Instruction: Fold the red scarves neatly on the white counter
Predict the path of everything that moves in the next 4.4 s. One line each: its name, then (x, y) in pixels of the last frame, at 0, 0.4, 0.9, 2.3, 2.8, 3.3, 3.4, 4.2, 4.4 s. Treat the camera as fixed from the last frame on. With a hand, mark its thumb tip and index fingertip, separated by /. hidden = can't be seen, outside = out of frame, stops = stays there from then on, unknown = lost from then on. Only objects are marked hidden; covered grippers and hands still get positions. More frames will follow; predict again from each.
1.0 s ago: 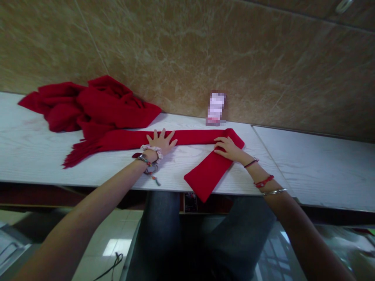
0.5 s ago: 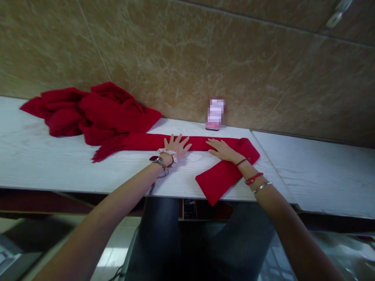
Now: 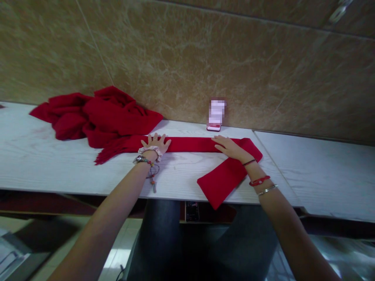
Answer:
red fringed scarf: (198, 144) (200, 144) (202, 144) stops
left hand: (170, 140)/(165, 135) (184, 147)/(186, 139) (188, 149)/(191, 146) (188, 151)/(192, 148) (188, 151)/(192, 148) stops
right hand: (215, 146)/(210, 140) (219, 151)/(214, 147) (221, 148)/(217, 148) stops

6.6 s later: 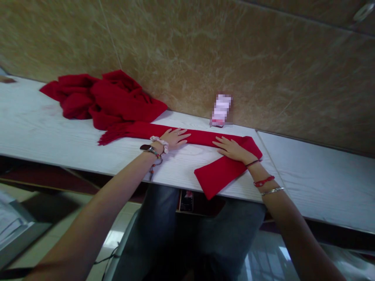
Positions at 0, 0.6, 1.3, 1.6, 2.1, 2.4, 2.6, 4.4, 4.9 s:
red fringed scarf: (202, 138) (202, 137) (202, 138) (202, 138) (202, 138) (201, 138) (201, 138) (212, 137) (223, 155)
left hand: (184, 141)/(189, 135) (182, 141)/(185, 138) (183, 141)/(185, 136) (182, 138)/(185, 137) (182, 142)/(185, 141) (188, 147)/(194, 140) (184, 139)/(189, 136) (180, 104)/(179, 103) unknown
right hand: (219, 150)/(213, 142) (222, 146)/(216, 143) (224, 143)/(219, 143) (224, 143)/(219, 143) (221, 147)/(217, 145) (214, 150)/(208, 142) (216, 147)/(210, 140) (233, 154)/(229, 144) (226, 160)/(230, 148)

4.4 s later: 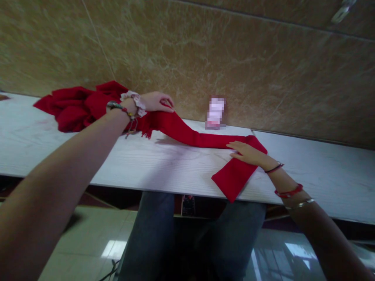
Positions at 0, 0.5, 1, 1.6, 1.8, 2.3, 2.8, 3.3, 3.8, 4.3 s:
red fringed scarf: (208, 140) (220, 157) (199, 154) (201, 153) (202, 153) (202, 155) (201, 150) (202, 150) (198, 143) (198, 142)
right hand: (230, 156)/(226, 146) (223, 162)/(227, 149) (206, 155)/(203, 149) (207, 153)/(205, 153) (211, 152)/(204, 150) (210, 145)/(210, 146) (206, 139)/(204, 139) (208, 137)/(206, 136) (207, 152)/(205, 145) (207, 154)/(206, 146)

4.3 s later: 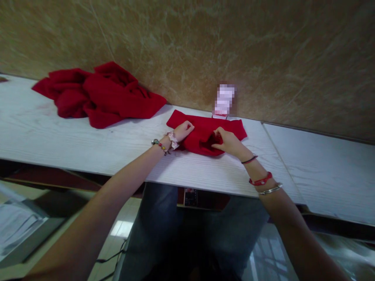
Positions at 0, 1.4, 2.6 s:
red fringed scarf: (204, 133) (200, 133) (213, 137)
left hand: (193, 127)/(192, 129) (188, 123)/(188, 124) (190, 125)/(191, 120)
right hand: (212, 146)/(212, 138) (207, 137)/(202, 140) (240, 155)/(237, 154)

